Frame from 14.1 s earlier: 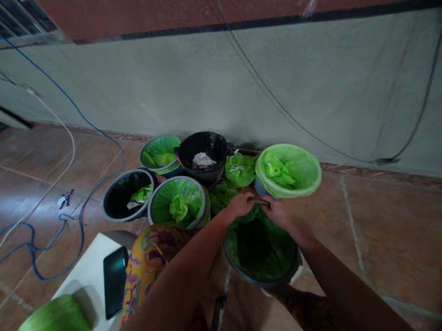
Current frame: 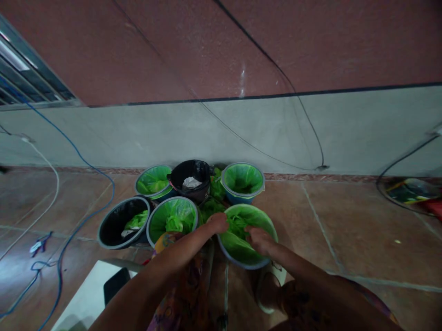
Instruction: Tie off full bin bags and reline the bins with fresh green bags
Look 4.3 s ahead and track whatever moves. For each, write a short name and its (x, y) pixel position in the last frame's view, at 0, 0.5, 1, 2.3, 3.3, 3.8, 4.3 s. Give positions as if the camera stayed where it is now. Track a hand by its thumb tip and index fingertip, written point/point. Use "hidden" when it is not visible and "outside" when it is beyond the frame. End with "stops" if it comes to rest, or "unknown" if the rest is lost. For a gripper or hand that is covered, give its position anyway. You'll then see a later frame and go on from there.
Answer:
loose green drawstring bag: (238, 230) (234, 229) (234, 230) (261, 220) (242, 223) (244, 218) (246, 219)
right hand: (247, 241)/(244, 234) (240, 232)/(239, 233) (239, 228)/(237, 229) (301, 197)/(303, 199) (259, 232)/(257, 228) (262, 221)/(261, 224) (279, 194)/(274, 195)

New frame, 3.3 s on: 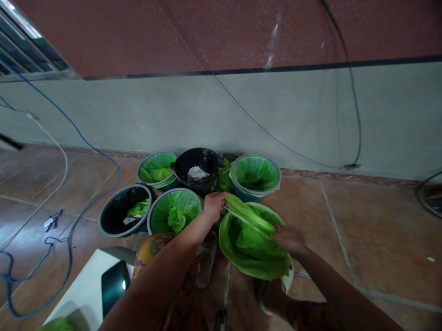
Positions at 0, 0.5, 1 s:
left hand: (229, 192)/(223, 198) (237, 202)/(234, 200) (244, 221)/(243, 225)
right hand: (271, 237)/(268, 232) (277, 226)/(274, 229) (303, 198)/(296, 198)

